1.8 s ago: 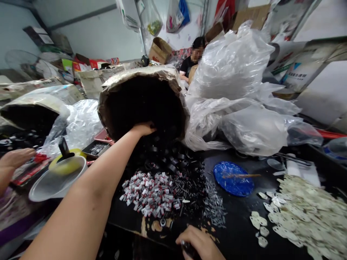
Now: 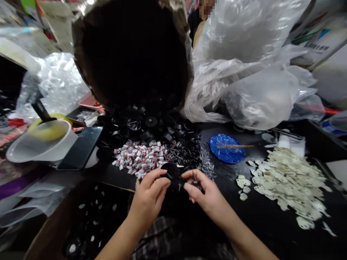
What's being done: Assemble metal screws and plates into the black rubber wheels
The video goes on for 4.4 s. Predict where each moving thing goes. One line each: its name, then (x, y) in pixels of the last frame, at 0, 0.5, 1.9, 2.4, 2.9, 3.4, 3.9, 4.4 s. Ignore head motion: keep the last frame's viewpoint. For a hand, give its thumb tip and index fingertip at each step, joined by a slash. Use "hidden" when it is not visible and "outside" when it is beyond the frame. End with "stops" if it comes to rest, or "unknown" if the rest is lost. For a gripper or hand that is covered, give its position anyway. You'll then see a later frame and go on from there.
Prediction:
black rubber wheel: (172, 176) (177, 194) (160, 169) (166, 173) (178, 180) (183, 178) (183, 177) (194, 176)
small screwdriver with dark red handle: (194, 184) (193, 195) hidden (197, 174) (207, 182) (243, 151) (246, 154) (229, 175)
small grey insert with red tip: hidden hidden (175, 156) (181, 172) (195, 178) (215, 161) (231, 148) (207, 171)
left hand: (165, 186)/(171, 183) (174, 201)/(177, 185) (160, 170)/(160, 164) (167, 175)/(168, 172) (179, 177)/(174, 170) (182, 176)/(179, 170) (183, 177)/(180, 170) (192, 175)/(196, 173)
right hand: (184, 185)/(182, 181) (182, 197)/(180, 191) (179, 159)/(178, 160) (186, 173)/(185, 173) (202, 177)/(203, 176) (237, 149)/(238, 149) (235, 150)/(236, 153) (212, 171)/(212, 173)

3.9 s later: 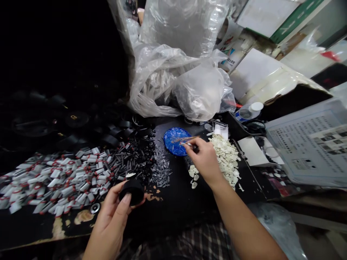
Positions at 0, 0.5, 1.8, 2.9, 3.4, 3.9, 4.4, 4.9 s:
black rubber wheel: (132, 192) (142, 188) (118, 206) (111, 203) (121, 203) (125, 201) (122, 204) (127, 207)
small screwdriver with dark red handle: (194, 148) (178, 178) (146, 192) (150, 193) (155, 198) (156, 201) (158, 199) (154, 207)
small grey insert with red tip: (182, 144) (156, 180) hidden hidden hidden hidden hidden hidden
left hand: (130, 193)/(129, 182) (140, 188)/(146, 184) (115, 204)/(121, 196) (108, 204)/(111, 192) (117, 204)/(121, 193) (123, 201)/(126, 195) (119, 204)/(124, 199) (123, 205)/(126, 195)
right hand: (185, 145)/(187, 148) (161, 178)/(162, 179) (147, 191)/(142, 189) (146, 192)/(142, 191) (143, 199)/(140, 199) (147, 199)/(141, 194) (145, 197)/(143, 195) (142, 204)/(135, 201)

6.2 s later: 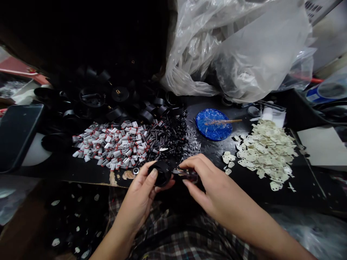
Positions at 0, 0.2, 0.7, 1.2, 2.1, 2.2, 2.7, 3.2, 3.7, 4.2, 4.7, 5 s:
black rubber wheel: (160, 173) (158, 174) (163, 190) (158, 172) (164, 174) (164, 173) (173, 174) (177, 169) (176, 169) (180, 175) (183, 180) (178, 180)
small screwdriver with dark red handle: (187, 174) (181, 176) (196, 192) (180, 161) (192, 175) (193, 173) (188, 179) (242, 175) (203, 182) (201, 191) (202, 199) (199, 198)
small off-white plate: hidden hidden hidden hidden hidden hidden hidden hidden (189, 178) (187, 179) (186, 182) (181, 182)
left hand: (158, 169)/(162, 164) (154, 169)/(158, 164) (158, 189)/(165, 179) (155, 170)/(157, 163) (163, 172)/(164, 164) (163, 172)/(164, 164) (177, 180)/(174, 169) (172, 173)/(173, 166) (174, 175)/(179, 171) (178, 181)/(175, 170) (184, 182)/(175, 176) (179, 180)/(171, 177)
right hand: (186, 180)/(178, 172) (182, 184)/(173, 171) (186, 197)/(181, 202) (186, 163)/(182, 163) (181, 172)/(180, 174) (182, 172)/(182, 175) (185, 173)/(181, 178) (225, 171)/(217, 168) (197, 183)/(192, 181) (196, 185)/(187, 184) (193, 187)/(187, 189) (188, 189)/(183, 191)

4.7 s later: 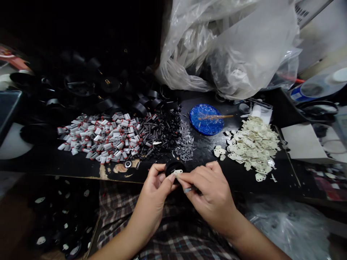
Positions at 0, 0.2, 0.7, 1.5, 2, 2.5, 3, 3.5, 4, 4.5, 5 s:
small screwdriver with dark red handle: (192, 189) (189, 188) (138, 189) (145, 179) (150, 176) (154, 173) (159, 170) (138, 136) (139, 144) (140, 154) (142, 170)
black rubber wheel: hidden hidden hidden hidden hidden hidden (116, 174) (107, 148) (109, 150) (103, 163) (93, 183)
left hand: (175, 174)/(167, 169) (171, 171)/(163, 169) (39, 229)/(30, 215) (36, 143)/(25, 120) unknown
right hand: (184, 178)/(178, 180) (179, 180)/(174, 182) (121, 198)/(114, 201) (127, 183)/(119, 189) unknown

